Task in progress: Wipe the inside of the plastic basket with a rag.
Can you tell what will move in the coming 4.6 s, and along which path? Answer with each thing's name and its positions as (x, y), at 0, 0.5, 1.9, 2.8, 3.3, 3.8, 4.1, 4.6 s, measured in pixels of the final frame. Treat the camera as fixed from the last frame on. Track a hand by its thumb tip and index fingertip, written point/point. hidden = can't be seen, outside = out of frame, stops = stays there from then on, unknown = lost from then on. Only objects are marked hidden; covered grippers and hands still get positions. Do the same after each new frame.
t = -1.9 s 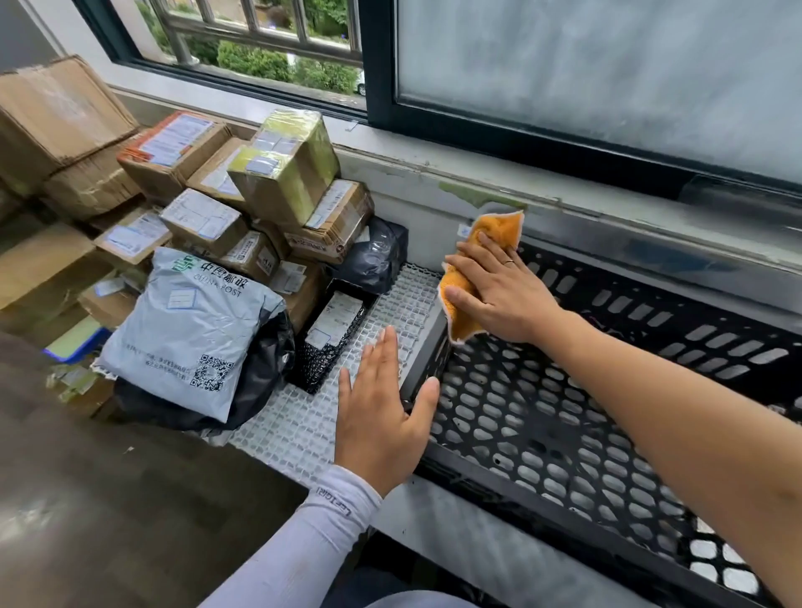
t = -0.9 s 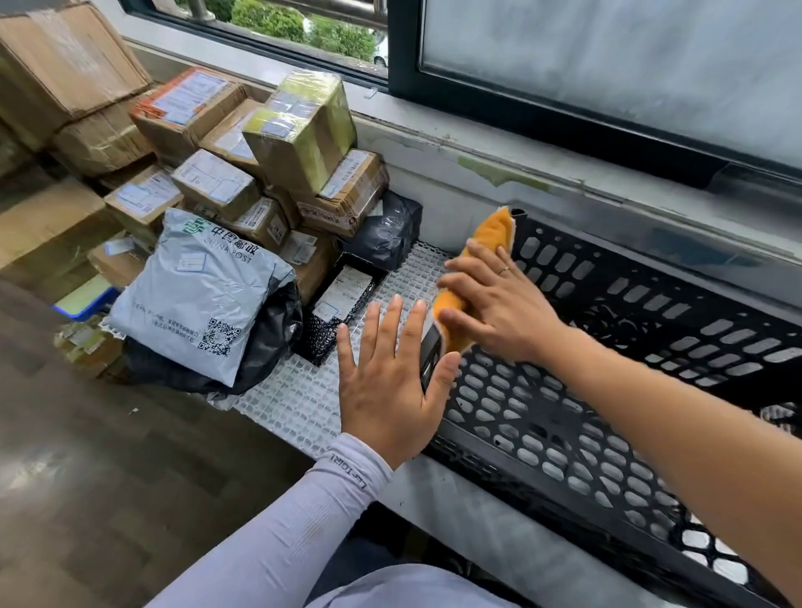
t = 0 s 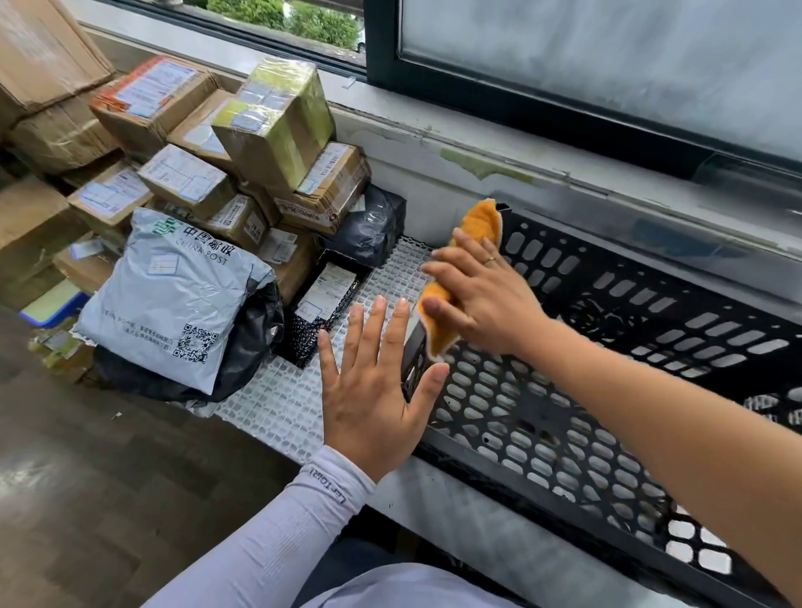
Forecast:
orange cleaning rag: (460, 276) (458, 285) (416, 378) (454, 437) (484, 453) (527, 483) (528, 482) (488, 454)
left hand: (437, 361)/(400, 303) (446, 368)/(399, 301) (495, 265)/(484, 208) (500, 298)/(511, 234) (497, 300)/(509, 245) (496, 304)/(508, 256) stops
right hand: (426, 296)/(424, 262) (414, 302)/(416, 270) (406, 430)/(389, 369) (491, 474)/(476, 436) (448, 468)/(469, 410) (528, 490)/(529, 464) (489, 475)/(512, 452) (469, 451)/(463, 446)

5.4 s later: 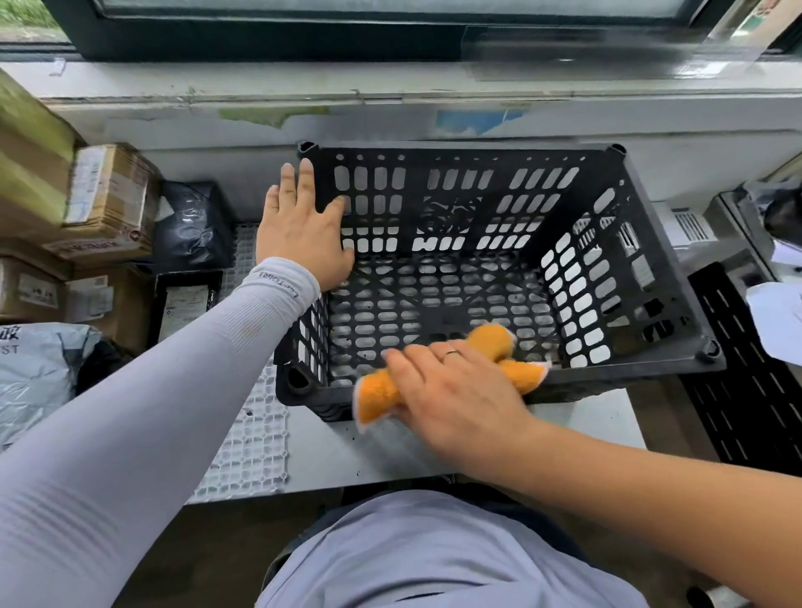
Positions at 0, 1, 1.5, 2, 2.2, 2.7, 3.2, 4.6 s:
orange cleaning rag: (445, 376) (367, 334) (404, 249) (361, 145) (383, 150) (479, 156) (550, 157) (585, 157)
left hand: (351, 245)/(340, 194) (352, 231)/(339, 171) (350, 203)/(328, 154) (344, 220)/(325, 159) (348, 220)/(328, 160) (357, 219)/(337, 150) (457, 188)/(441, 119) (453, 183)/(431, 132)
right hand: (397, 398)/(400, 355) (362, 282)/(373, 355) (437, 181)/(404, 200) (315, 129)/(324, 127) (335, 152)/(344, 134) (443, 164)/(454, 138) (516, 167)/(537, 133) (560, 172)/(587, 120)

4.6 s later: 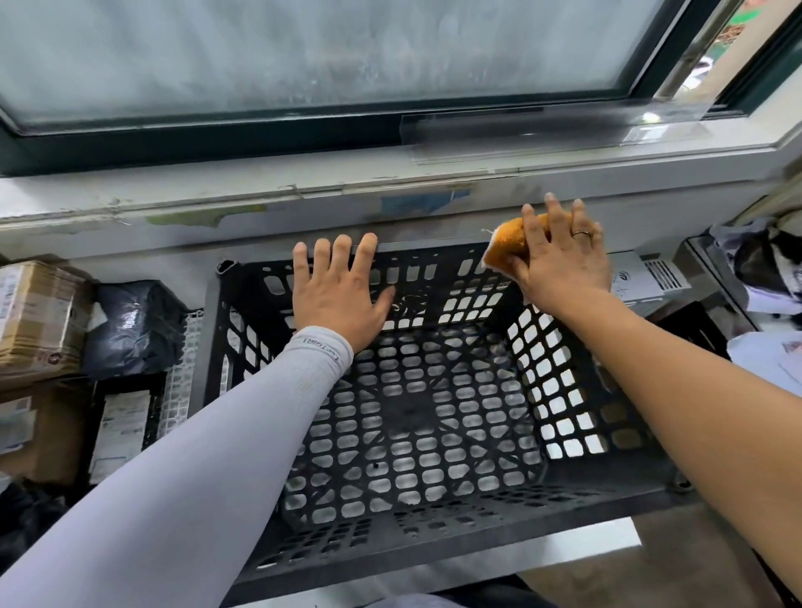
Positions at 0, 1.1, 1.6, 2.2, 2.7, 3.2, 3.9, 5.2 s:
orange cleaning rag: (533, 242) (565, 274) (571, 272) (596, 340) (554, 266) (579, 281) (605, 338) (585, 303)
left hand: (393, 282)/(367, 231) (503, 296)/(495, 223) (524, 294)/(525, 218) (517, 301)/(518, 224) (520, 300)/(521, 221) (524, 306)/(525, 221) stops
right hand: (509, 258)/(531, 204) (558, 321)/(578, 254) (566, 322)/(590, 251) (578, 377)/(621, 311) (536, 308)/(582, 238) (572, 337)/(597, 262) (593, 395)/(626, 318) (583, 362)/(605, 279)

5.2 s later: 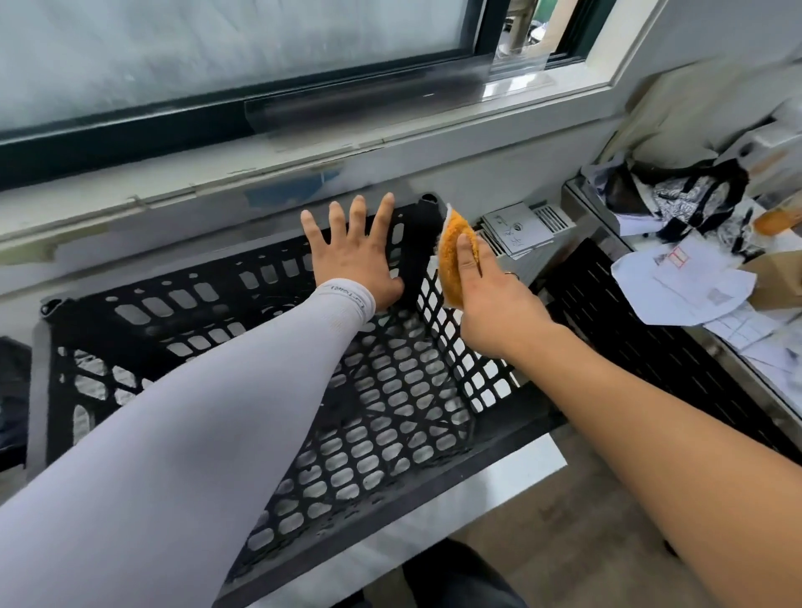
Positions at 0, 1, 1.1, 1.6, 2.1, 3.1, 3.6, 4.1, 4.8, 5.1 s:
orange cleaning rag: (456, 257) (474, 295) (465, 275) (444, 237) (497, 316) (528, 407) (530, 352) (527, 369) (525, 393) (524, 394)
right hand: (467, 313)/(467, 230) (466, 344)/(488, 266) (466, 331)/(474, 250) (448, 290)/(448, 212) (506, 366)/(513, 284) (498, 442)/(552, 389) (524, 391)/(571, 336) (506, 408)/(547, 359) (523, 433)/(534, 380) (527, 438)/(537, 384)

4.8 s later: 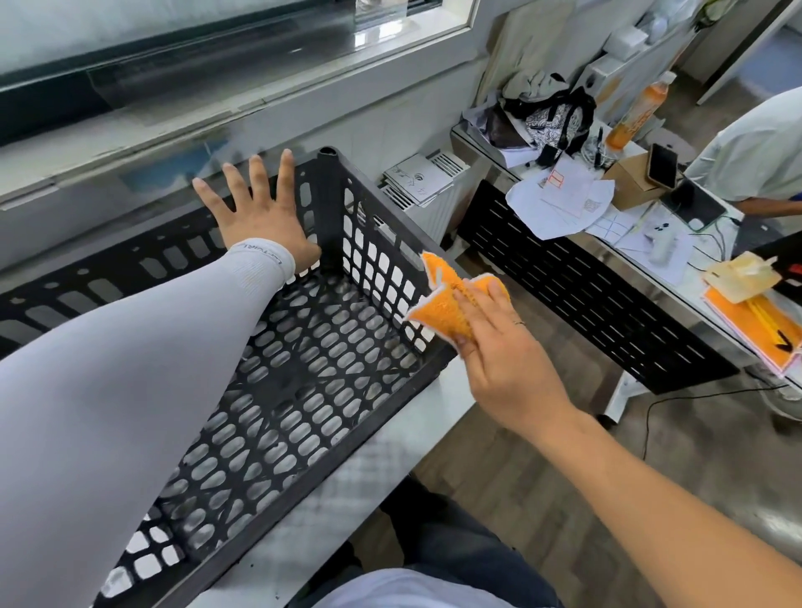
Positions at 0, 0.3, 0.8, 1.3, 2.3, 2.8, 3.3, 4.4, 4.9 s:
orange cleaning rag: (455, 301) (454, 299) (380, 399) (425, 360) (404, 382) (299, 474) (347, 432) (304, 476) (330, 454)
left hand: (322, 240)/(283, 150) (321, 239)/(283, 149) (320, 244)/(284, 152) (296, 248)/(272, 166) (238, 288)/(205, 200) (244, 290)/(205, 201) (171, 291)/(119, 205) (64, 340)/(14, 269) (67, 344)/(17, 272)
right hand: (460, 332)/(460, 290) (463, 332)/(463, 290) (360, 458)/(352, 397) (402, 393)/(399, 352) (375, 417)/(381, 375) (243, 547)/(274, 469) (319, 495)/(323, 430) (288, 529)/(276, 464) (283, 508)/(297, 445)

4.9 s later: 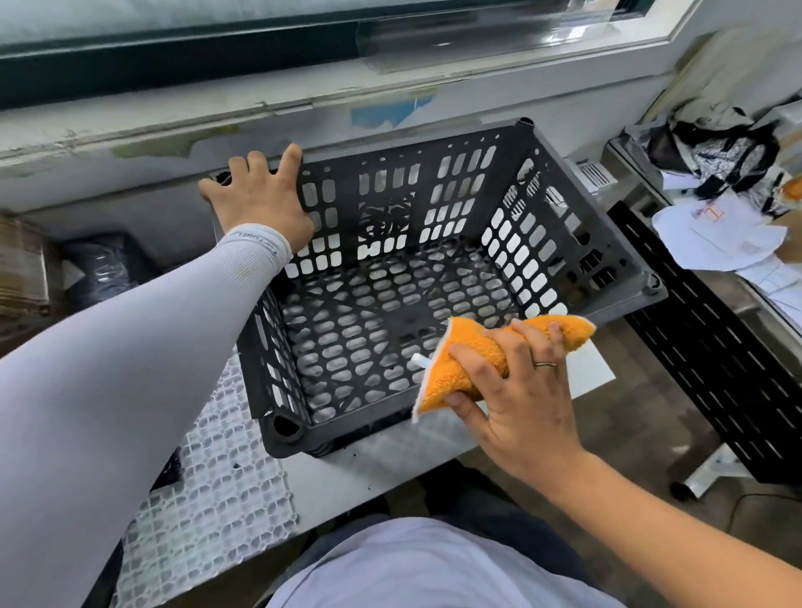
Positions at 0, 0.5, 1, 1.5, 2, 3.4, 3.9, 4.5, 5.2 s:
orange cleaning rag: (493, 357) (375, 411) (428, 386) (388, 321) (332, 326) (430, 298) (393, 307) (347, 325) (426, 281)
left hand: (301, 219)/(290, 155) (298, 222)/(289, 154) (301, 219)/(289, 150) (300, 218)/(288, 150) (305, 209)/(288, 137) (282, 215)/(250, 146) (286, 217)/(251, 139) (294, 228)/(256, 148) (302, 259)/(271, 184)
right hand: (447, 385)/(461, 344) (306, 436)/(342, 406) (411, 392)/(410, 368) (386, 301)/(415, 335) (329, 314)/(331, 324) (423, 307)/(402, 282) (367, 317)/(360, 293) (329, 348)/(311, 318) (426, 301)/(406, 263)

